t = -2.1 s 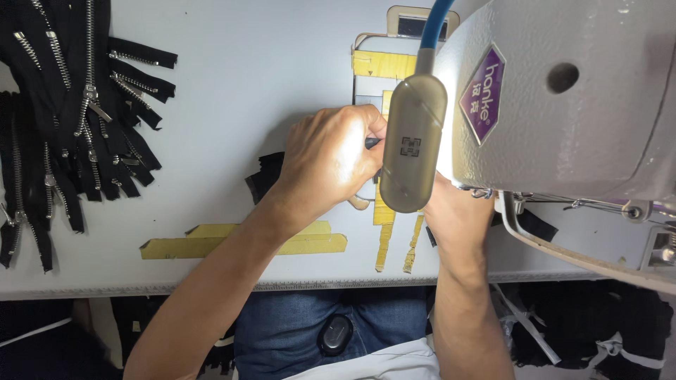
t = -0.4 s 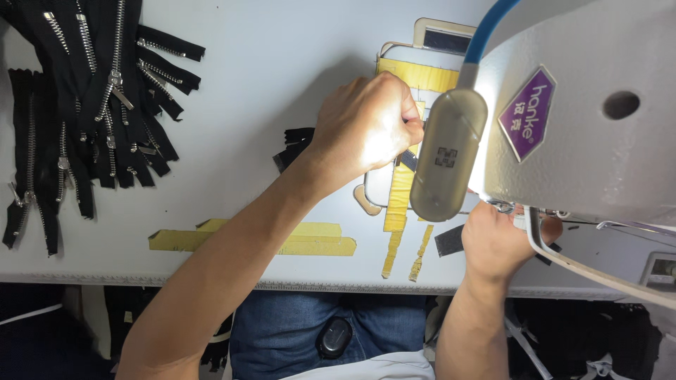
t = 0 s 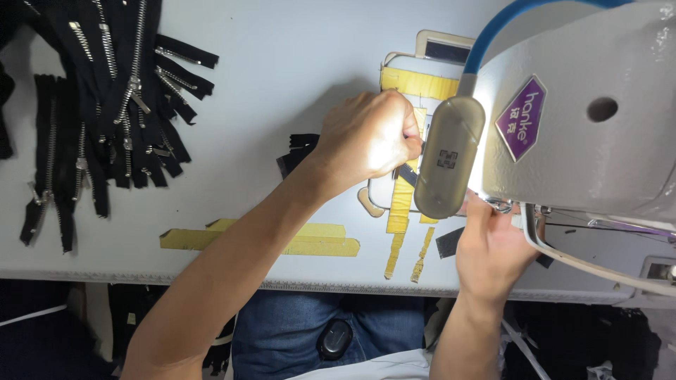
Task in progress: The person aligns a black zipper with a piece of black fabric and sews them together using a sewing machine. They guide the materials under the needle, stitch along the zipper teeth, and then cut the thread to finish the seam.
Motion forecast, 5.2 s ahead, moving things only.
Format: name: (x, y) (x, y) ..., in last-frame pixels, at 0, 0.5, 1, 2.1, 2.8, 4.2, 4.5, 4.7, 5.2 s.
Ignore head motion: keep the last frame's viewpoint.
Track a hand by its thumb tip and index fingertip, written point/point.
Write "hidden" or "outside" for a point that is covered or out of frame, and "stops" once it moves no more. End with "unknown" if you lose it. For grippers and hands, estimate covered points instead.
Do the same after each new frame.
black zipper with metal teeth: (304, 142) (278, 158) (311, 197) (326, 198) (309, 201) (317, 198) (317, 198) (306, 183) (318, 196)
black fabric strip: (293, 161) (265, 176) (296, 190) (330, 186) (323, 195) (306, 186) (306, 186) (295, 173) (314, 207)
black fabric strip: (451, 243) (451, 243) (451, 243) (451, 243) (451, 243) hidden (566, 255) stops
left hand: (391, 153)/(387, 149) (384, 196)/(382, 195) (284, 243)/(282, 231) (321, 179)/(285, 183) (320, 184)/(277, 187) (247, 218)/(236, 211) (268, 214)/(247, 187) (266, 189)/(260, 168) (271, 194)/(264, 192)
right hand: (474, 198)/(506, 179) outside/(457, 368) outside/(423, 371) (380, 216)/(381, 204) (485, 271)/(476, 268) unknown

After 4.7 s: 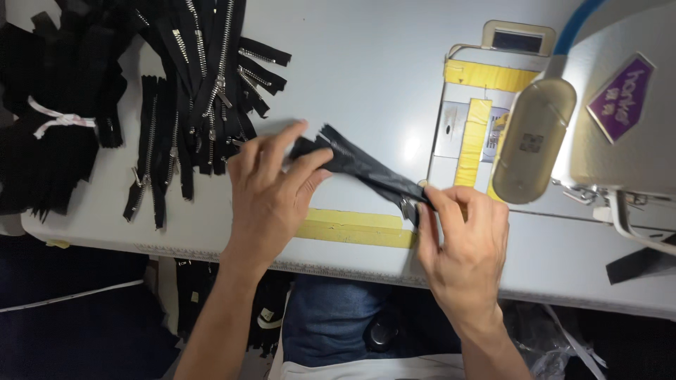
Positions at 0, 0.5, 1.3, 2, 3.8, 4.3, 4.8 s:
black zipper with metal teeth: (370, 175) (378, 189) (383, 204) stops
black fabric strip: (361, 165) (378, 197) (385, 210) (371, 224) stops
left hand: (332, 180)/(329, 159) (341, 183)/(333, 182) (329, 198)/(326, 196) (321, 251)/(327, 227) unknown
right hand: (425, 212)/(432, 196) (436, 252)/(440, 243) (449, 244)/(451, 235) (454, 241)/(454, 236) (452, 238)/(452, 231) (456, 239)/(455, 234) (454, 243)/(457, 232)

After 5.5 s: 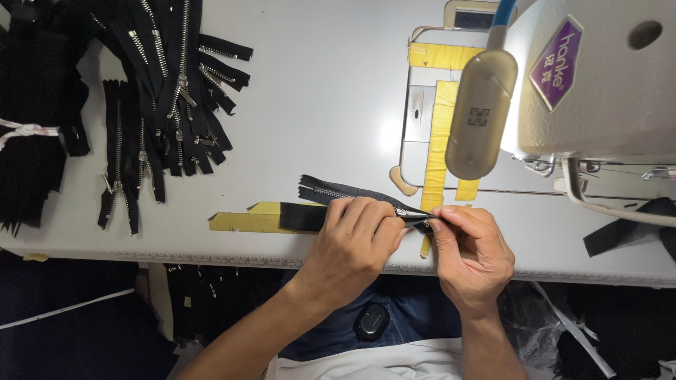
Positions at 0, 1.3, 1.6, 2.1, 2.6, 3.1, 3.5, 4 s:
black zipper with metal teeth: (357, 196) (365, 199) (363, 200) (366, 202) (368, 206) (372, 216) (420, 219) (444, 211)
black fabric strip: (317, 216) (361, 220) (353, 216) (364, 196) (367, 199) (372, 210) (424, 216) (455, 220)
left hand: (402, 228)/(396, 234) (319, 250)/(322, 232) (310, 238)/(311, 229) (311, 192)/(299, 188) (317, 190)/(313, 165) (319, 186)/(308, 192) (433, 171)/(418, 178) (484, 165)/(463, 166)
right hand: (434, 222)/(444, 217) (441, 220)/(453, 204) (439, 220)/(451, 203) (437, 219)/(451, 201) (439, 227)/(442, 209) (435, 242)/(427, 222) (438, 292)/(439, 285) (484, 222)/(487, 208)

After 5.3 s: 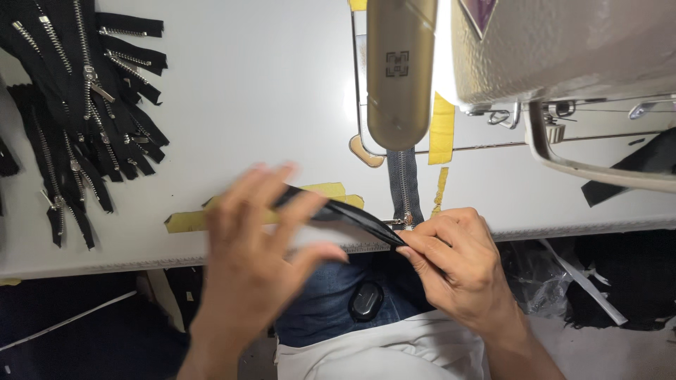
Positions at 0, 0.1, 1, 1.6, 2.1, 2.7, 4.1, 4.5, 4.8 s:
black zipper with metal teeth: (405, 179) (404, 180) (394, 168) stops
black fabric strip: (343, 213) (378, 233) (373, 243) (364, 239) (377, 246) (358, 246) (376, 245) (378, 235) (381, 236)
left hand: (346, 255)/(323, 206) (391, 299)/(378, 223) (371, 254)/(366, 243) (372, 254)/(367, 231) (375, 255)/(363, 259) (353, 249)/(369, 253) (366, 255)/(362, 258) (370, 244)/(378, 230) (346, 246)/(362, 249)

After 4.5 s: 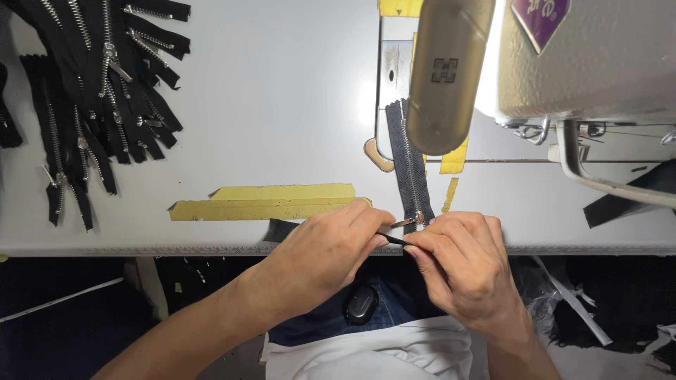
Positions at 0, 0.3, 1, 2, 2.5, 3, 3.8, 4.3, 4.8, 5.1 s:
black zipper with metal teeth: (409, 169) (409, 168) (407, 169) (435, 174) (428, 171) (423, 151) (424, 152) stops
black fabric strip: (389, 239) (392, 240) (388, 243) (368, 235) (374, 243) (328, 226) (337, 222) (340, 223) (342, 227) (346, 228)
left hand: (380, 247)/(389, 233) (354, 248)/(372, 251) (377, 247)/(365, 257) (341, 237)/(337, 241) (364, 246)/(355, 249) (301, 262)/(297, 249) (305, 234)/(302, 225) (305, 227)/(299, 236) (302, 245)/(296, 241) (299, 240)/(290, 237)
right hand: (412, 249)/(412, 247) (414, 247)/(414, 248) (403, 250)/(401, 249) (428, 246)/(409, 239) (373, 255)/(371, 242) (380, 248)/(380, 244) (388, 250)/(384, 240) (387, 248)/(385, 251) (374, 239)/(370, 237) (379, 246)/(377, 232)

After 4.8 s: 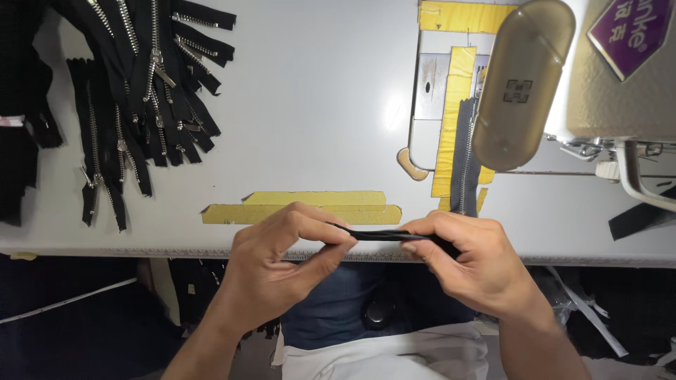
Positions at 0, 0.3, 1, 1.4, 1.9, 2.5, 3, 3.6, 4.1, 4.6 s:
black zipper with metal teeth: (466, 167) (464, 166) (463, 164) (463, 165) (464, 170) (464, 173) (465, 175) (473, 183) (473, 193) (463, 210)
black fabric strip: (382, 234) (385, 235) (384, 226) (382, 224) (406, 222) (402, 229) (401, 232) (427, 217) (488, 195) (478, 205)
left hand: (347, 252)/(345, 248) (342, 246)/(335, 244) (350, 231)/(348, 202) (349, 209)/(350, 181) (407, 243)/(424, 220) (384, 214)/(396, 208) (361, 191)/(387, 205) (382, 199)/(382, 184) (490, 144)/(481, 137) (498, 135)/(486, 146)
right hand: (410, 247)/(406, 244) (413, 254)/(410, 240) (405, 247)/(399, 216) (402, 251)/(400, 256) (420, 252)/(412, 258) (416, 251)/(410, 254) (412, 256)/(410, 260) (465, 271)/(490, 250) (484, 262)/(502, 248) (473, 277)/(471, 269)

